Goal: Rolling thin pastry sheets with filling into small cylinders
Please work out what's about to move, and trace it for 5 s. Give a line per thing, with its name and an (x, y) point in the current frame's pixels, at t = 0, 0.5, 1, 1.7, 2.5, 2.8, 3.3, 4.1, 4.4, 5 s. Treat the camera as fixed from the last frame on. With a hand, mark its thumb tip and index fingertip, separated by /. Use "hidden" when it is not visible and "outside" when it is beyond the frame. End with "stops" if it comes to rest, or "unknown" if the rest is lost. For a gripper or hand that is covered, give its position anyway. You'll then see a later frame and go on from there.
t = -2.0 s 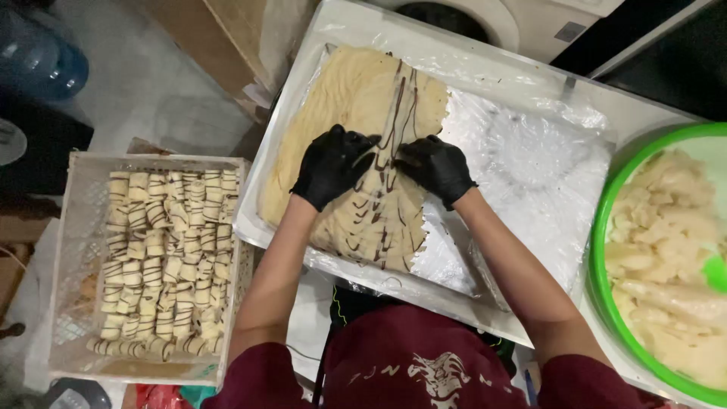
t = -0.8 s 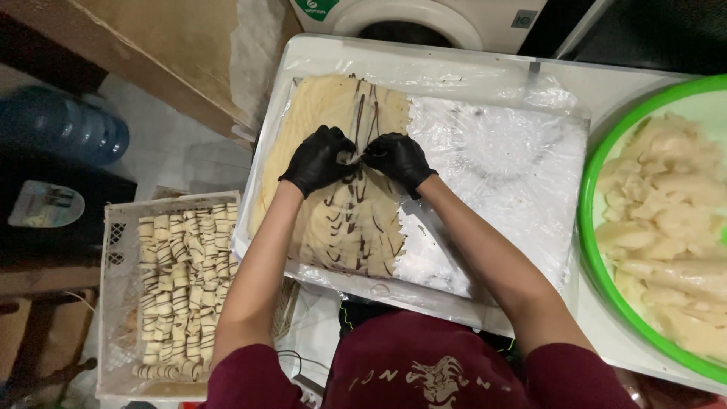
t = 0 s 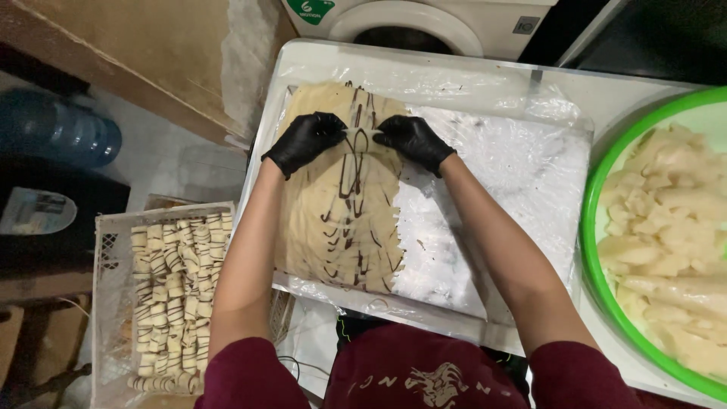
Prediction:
thin chocolate-striped pastry sheet: (361, 127) (352, 83) (444, 172) (532, 289) (513, 263) (507, 261) stops
left hand: (349, 137)/(346, 132) (335, 64)/(330, 58) (429, 144)/(429, 135) (528, 260)/(533, 247) (504, 247)/(508, 222) (402, 233)/(407, 216) (317, 184)/(316, 176) (346, 194)/(334, 188) (346, 193)/(340, 183) (339, 162)/(341, 160)
right hand: (375, 142)/(376, 130) (369, 53)/(369, 45) (470, 131)/(470, 123) (563, 271)/(565, 265) (521, 209)/(546, 213) (431, 199)/(432, 189) (354, 204)/(359, 193) (354, 203)/(366, 194) (347, 191)/(357, 182) (360, 184)/(362, 171)

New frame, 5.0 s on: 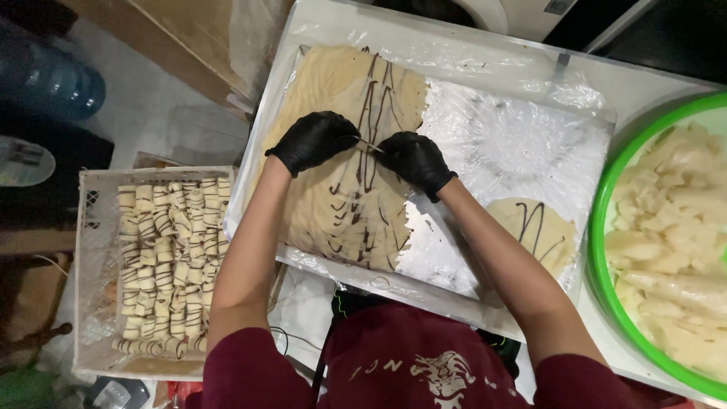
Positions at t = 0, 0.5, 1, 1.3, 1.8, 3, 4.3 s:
thin chocolate-striped pastry sheet: (377, 120) (373, 99) (416, 74) (486, 127) (588, 201) (526, 219) (529, 217)
left hand: (358, 134)/(359, 132) (359, 97)/(359, 86) (407, 40)/(411, 27) (489, 104)/(493, 94) (587, 200)/(598, 189) (516, 219)/(519, 194) (352, 186)/(342, 182)
right hand: (375, 159)/(377, 146) (388, 79)/(389, 69) (449, 45)/(448, 50) (545, 97)/(530, 98) (644, 180)/(634, 177) (522, 154)/(542, 165) (355, 195)/(370, 189)

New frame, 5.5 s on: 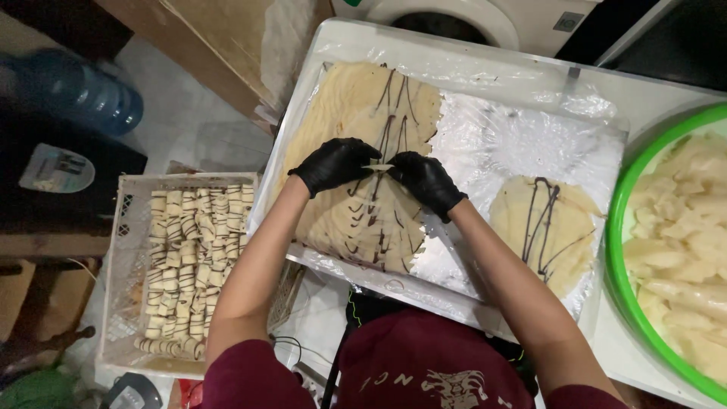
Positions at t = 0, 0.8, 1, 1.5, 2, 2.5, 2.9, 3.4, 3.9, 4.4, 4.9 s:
thin chocolate-striped pastry sheet: (392, 148) (391, 148) (392, 149) (394, 138) (396, 97) (510, 135) (619, 158) (643, 186) (627, 216) (629, 227) (627, 239)
left hand: (376, 171)/(376, 160) (375, 173)/(370, 165) (372, 167)/(369, 161) (374, 154)/(369, 146) (366, 87)/(366, 75) (467, 117)/(476, 102) (566, 132)/(561, 131) (599, 161)/(616, 114) (576, 219)/(578, 217) (578, 210)/(587, 197) (539, 215)/(562, 206)
right hand: (386, 172)/(387, 160) (388, 172)/(388, 157) (389, 174)/(389, 155) (401, 145)/(400, 132) (419, 86)/(418, 74) (538, 114)/(546, 94) (646, 134)/(655, 119) (648, 169)/(660, 151) (691, 207)/(691, 187) (695, 233)/(699, 212) (702, 224)/(695, 214)

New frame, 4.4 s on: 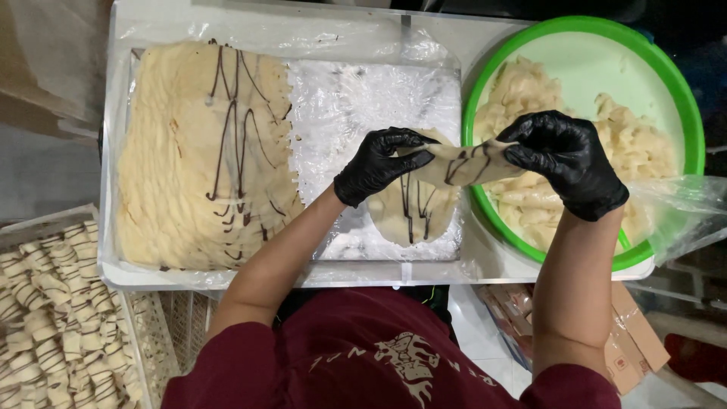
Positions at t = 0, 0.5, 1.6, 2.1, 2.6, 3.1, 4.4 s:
thin chocolate-striped pastry sheet: (466, 162) (470, 173) (457, 142) (423, 152) (411, 144) (410, 151) (410, 151)
left hand: (427, 157)/(431, 144) (403, 169)/(421, 155) (426, 135)/(427, 119) (399, 131)/(400, 118) (399, 160)/(395, 132) (211, 172)/(202, 158) (236, 198)/(223, 186)
right hand: (513, 154)/(512, 135) (514, 146)/(509, 138) (508, 116)/(505, 112) (452, 118)/(453, 112) (419, 120)/(420, 116) (272, 167)/(274, 162) (236, 207)/(242, 185)

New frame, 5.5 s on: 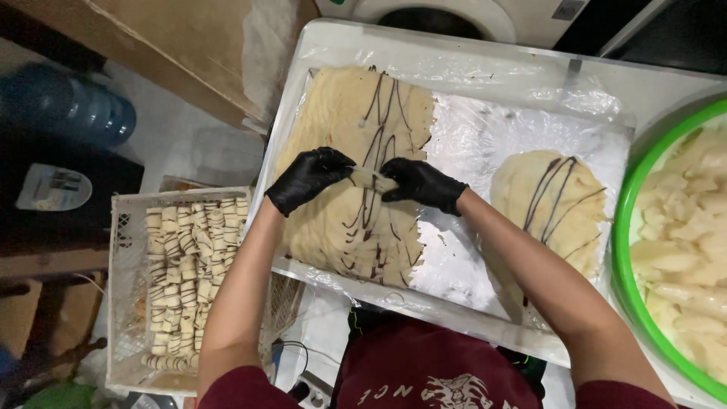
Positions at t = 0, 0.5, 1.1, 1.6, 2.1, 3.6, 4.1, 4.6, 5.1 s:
thin chocolate-striped pastry sheet: (376, 168) (367, 128) (497, 136) (587, 165) (564, 173) (549, 167) stops
clear piping bag of filling: (695, 293) (695, 293) (695, 293) (695, 293) (695, 293) outside outside (668, 328) (638, 319)
left hand: (354, 173)/(352, 167) (336, 128)/(333, 112) (477, 88)/(478, 78) (596, 141)/(606, 131) (552, 136)/(559, 115) (713, 384)/(693, 385) outside (572, 328)/(579, 314) (521, 301)/(528, 268)
right hand: (385, 201)/(380, 172) (387, 118)/(391, 101) (538, 113)/(555, 88) (632, 164)/(652, 148) (632, 156)/(652, 153) outside outside outside/(696, 326) (711, 306)/(667, 314)

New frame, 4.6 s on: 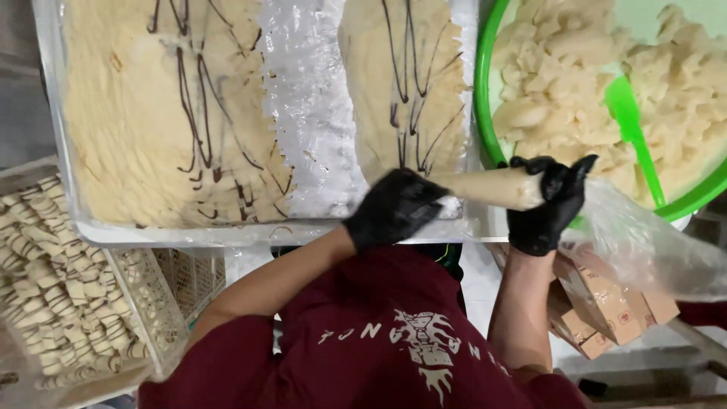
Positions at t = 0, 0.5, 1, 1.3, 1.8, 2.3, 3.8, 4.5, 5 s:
clear piping bag of filling: (528, 190) (505, 188) (518, 191) (521, 190) (505, 160) (505, 151) (499, 101) (565, 93) (499, 62)
left hand: (448, 216)/(452, 200) (407, 202)/(405, 167) (418, 200)/(420, 168) (418, 189)/(431, 169) (396, 171)/(392, 147) (395, 173)/(397, 139) (400, 138)/(398, 105) (418, 128)/(419, 100) (376, 88)/(371, 55)
right hand: (577, 168)/(550, 181) (558, 158)/(526, 177) (583, 170)/(541, 187) (605, 176)/(557, 200) (565, 128)/(528, 156) (564, 123)/(529, 147) (590, 52)/(543, 86) (639, 91)/(597, 113) (560, 38)/(525, 59)

